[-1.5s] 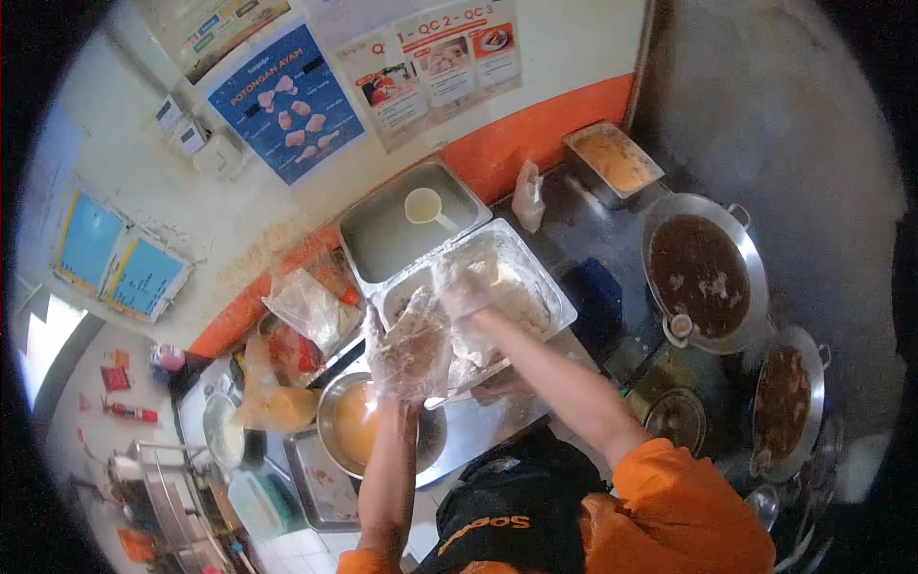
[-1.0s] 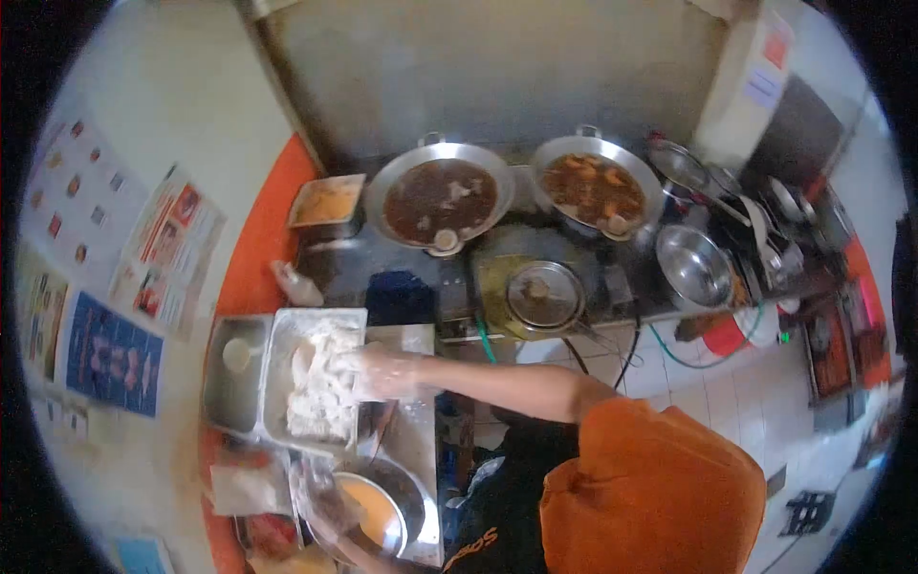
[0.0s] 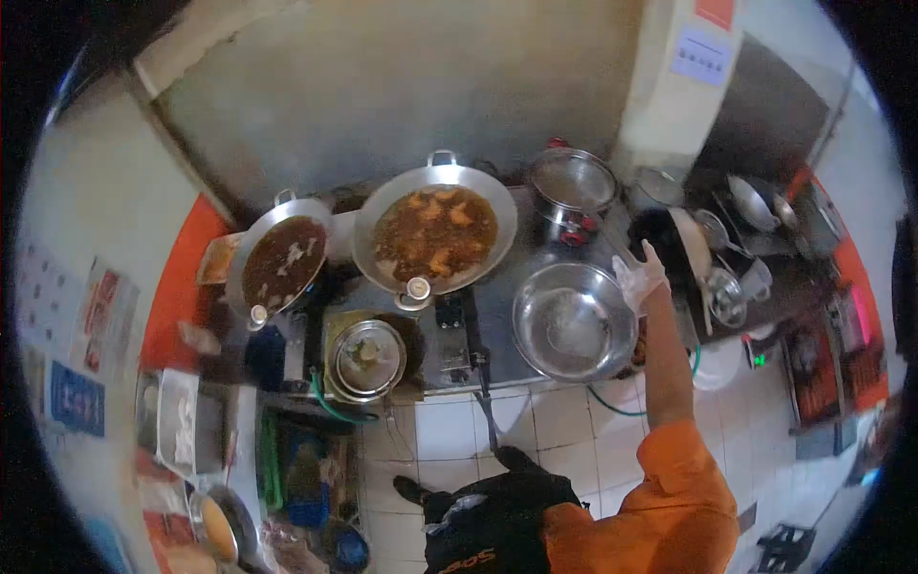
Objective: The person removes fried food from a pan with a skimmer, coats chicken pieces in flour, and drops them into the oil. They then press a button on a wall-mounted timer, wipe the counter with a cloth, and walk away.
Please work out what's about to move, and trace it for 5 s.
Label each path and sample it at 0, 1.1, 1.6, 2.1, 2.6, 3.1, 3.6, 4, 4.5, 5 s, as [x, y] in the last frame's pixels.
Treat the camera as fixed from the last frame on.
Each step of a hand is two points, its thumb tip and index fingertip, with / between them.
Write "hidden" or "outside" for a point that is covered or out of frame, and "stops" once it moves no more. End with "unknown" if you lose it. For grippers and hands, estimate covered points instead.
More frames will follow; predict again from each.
large long-handled metal skimmer: [577, 184] [466, 151] [464, 206] [441, 233] [442, 236] [447, 226] [446, 224] [465, 217] [470, 212] [426, 227]
batch of golden fried chicken pieces: [435, 227] [435, 227] [435, 227] [414, 239] [429, 229] [439, 222] [444, 225] [460, 218] [457, 220] [411, 228]
left hand: [287, 538]/[281, 519] outside unknown
right hand: [636, 252]/[623, 253] [567, 225]/[572, 220] [550, 249]/[551, 253] [498, 275]/[501, 283] [490, 267]/[494, 273] [511, 259]/[515, 268] [507, 261]/[511, 270] [539, 254]/[552, 257] [517, 261]/[526, 266] [476, 277]/[487, 278]

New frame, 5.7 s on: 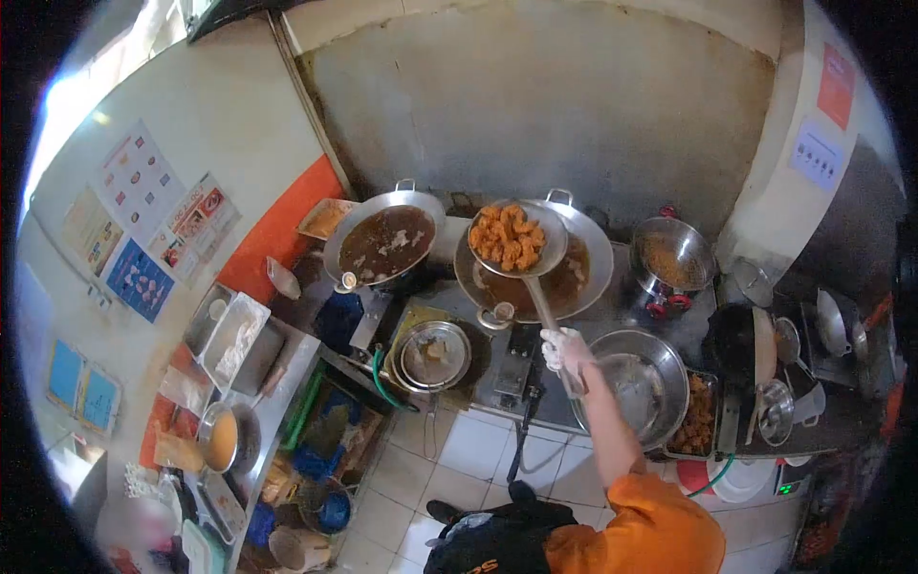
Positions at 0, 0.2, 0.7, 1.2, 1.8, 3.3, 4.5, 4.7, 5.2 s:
large long-handled metal skimmer: [518, 244] [528, 235] [542, 245] [646, 233] [676, 258] [662, 254] stops
batch of golden fried chicken pieces: [506, 238] [517, 233] [536, 248] [642, 236] [673, 260] [662, 256] stops
right hand: [542, 330]/[549, 336] [552, 322]/[558, 329] [578, 336]/[584, 347] [657, 320]/[661, 332] [683, 295]/[667, 306] [359, 363]/[361, 368] [356, 357]/[357, 358] [427, 375]/[434, 374] [395, 408]/[400, 413]

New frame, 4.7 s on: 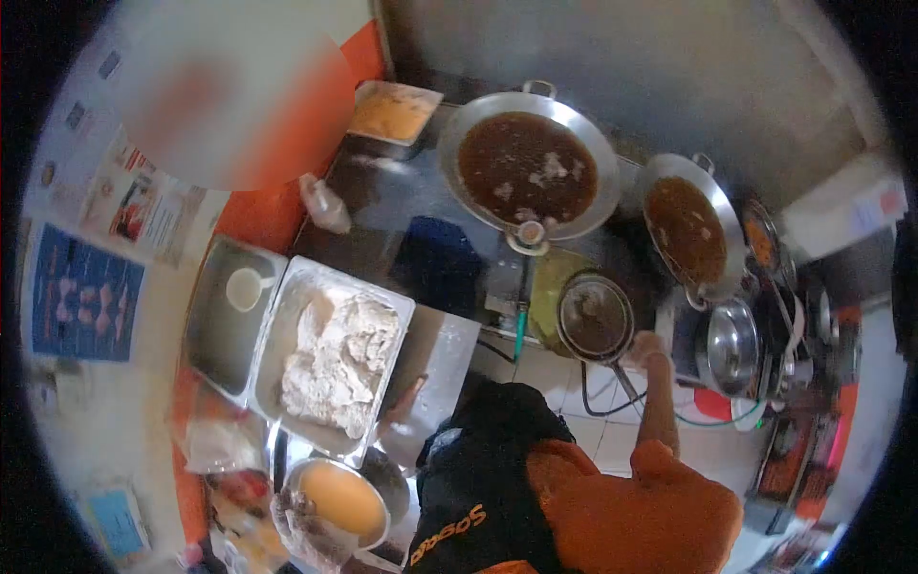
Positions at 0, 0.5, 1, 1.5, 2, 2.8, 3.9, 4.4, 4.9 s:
round fine-mesh strainer: [595, 316] [596, 313] [632, 293] [598, 135] [550, 155] [490, 164] [556, 136] [562, 139] [560, 161]
left hand: [297, 521]/[271, 501] [276, 432]/[264, 417] [301, 412]/[285, 399] [305, 413]/[294, 400] [304, 407]/[293, 398] [307, 407]/[295, 400] stops
right hand: [630, 354]/[633, 351] [600, 395]/[596, 397] [623, 403]/[623, 403] [635, 210]/[637, 198] [594, 220]/[598, 220] [565, 229]/[564, 223] [608, 199]/[610, 195] [601, 219]/[600, 216] [604, 267]/[608, 257]

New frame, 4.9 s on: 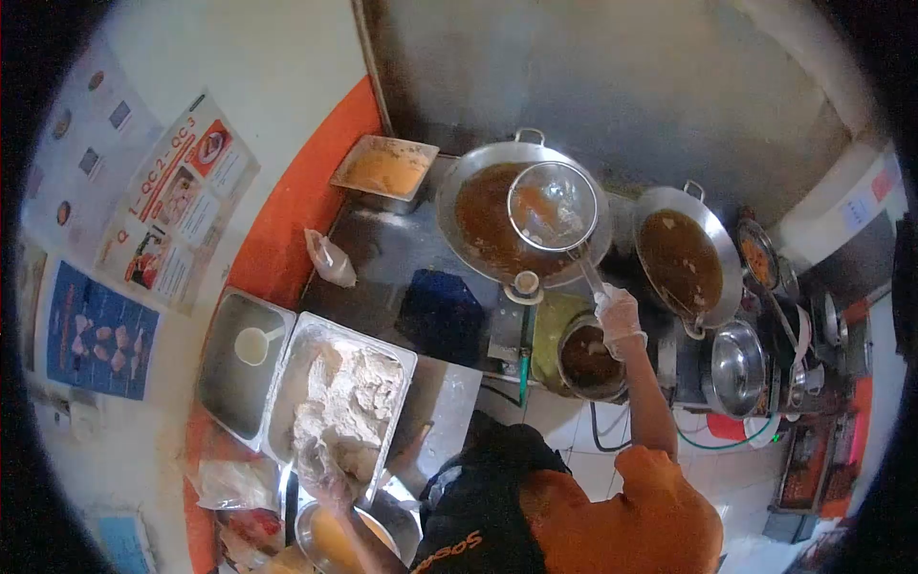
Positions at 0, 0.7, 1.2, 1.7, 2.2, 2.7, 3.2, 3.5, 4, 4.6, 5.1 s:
round fine-mesh strainer: [552, 208] [616, 355] [618, 356] [641, 337] [585, 183] [547, 193] [486, 215] [481, 218] [558, 175] [560, 197] [492, 210]
right hand: [598, 309]/[602, 299] [633, 441]/[632, 443] [629, 443]/[631, 446] [622, 425]/[620, 424] [630, 282]/[632, 265] [592, 261]/[592, 254] [567, 273]/[564, 268] [563, 268]/[553, 265] [615, 255]/[613, 238] [599, 255]/[599, 251] [560, 267]/[560, 261]

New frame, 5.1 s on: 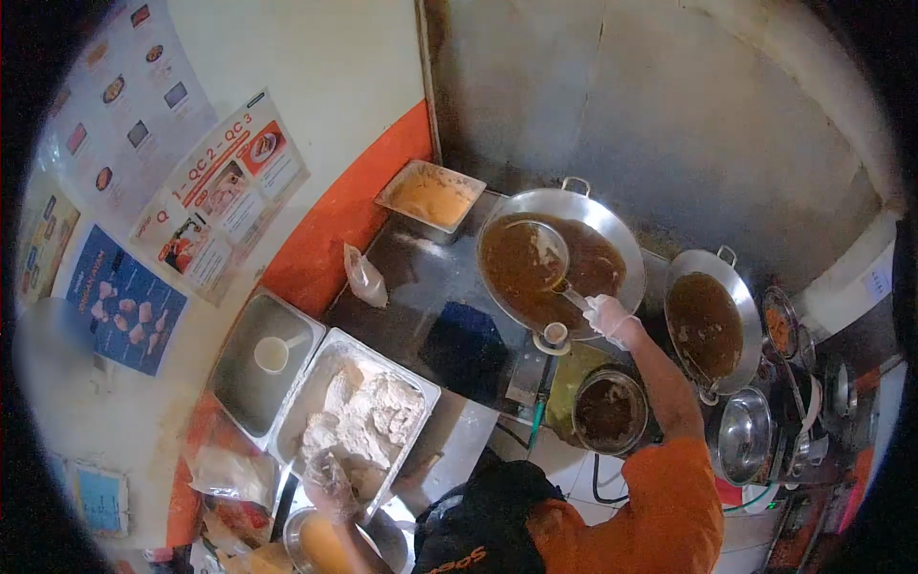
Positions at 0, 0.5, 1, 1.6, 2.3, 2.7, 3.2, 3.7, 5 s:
round fine-mesh strainer: [532, 257] [524, 264] [614, 229] [583, 261] [526, 261] [535, 251] [626, 221] [582, 238] [586, 274]
right hand: [590, 321]/[590, 315] [599, 329]/[594, 324] [647, 305]/[652, 296] [623, 324]/[624, 321] [592, 323]/[589, 315] [601, 318]/[596, 314] [653, 296]/[654, 284] [616, 295]/[619, 297] [628, 353]/[624, 351]

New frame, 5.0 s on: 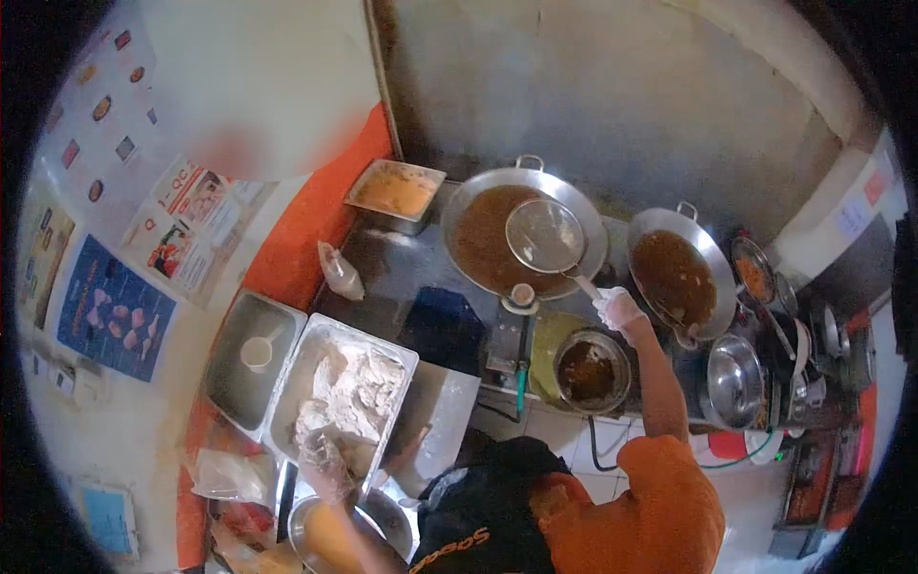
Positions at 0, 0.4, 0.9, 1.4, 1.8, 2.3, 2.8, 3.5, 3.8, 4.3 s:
round fine-mesh strainer: [545, 237] [628, 315] [616, 361] [574, 379] [549, 370] stops
flour-coated raw chicken pieces: [351, 395] [351, 395] [351, 395] [351, 395] [350, 406] [356, 412] [364, 404] [360, 407] [367, 407] [348, 410]
left hand: [328, 440]/[323, 433] [324, 440]/[313, 432] [319, 441]/[310, 433] [304, 466]/[308, 455] [305, 433]/[321, 434] [312, 436]/[325, 427] [325, 430]/[330, 432] [306, 453]/[317, 441] [332, 430]/[337, 423] [305, 451]/[324, 441]
right hand: [595, 304]/[591, 303] [638, 419]/[641, 414] [614, 451]/[622, 449] [580, 389]/[586, 377] [350, 381]/[340, 375] [343, 407]/[347, 401] [338, 394]/[338, 391] [342, 381]/[335, 372] [331, 412]/[325, 404] [310, 397]/[306, 386]

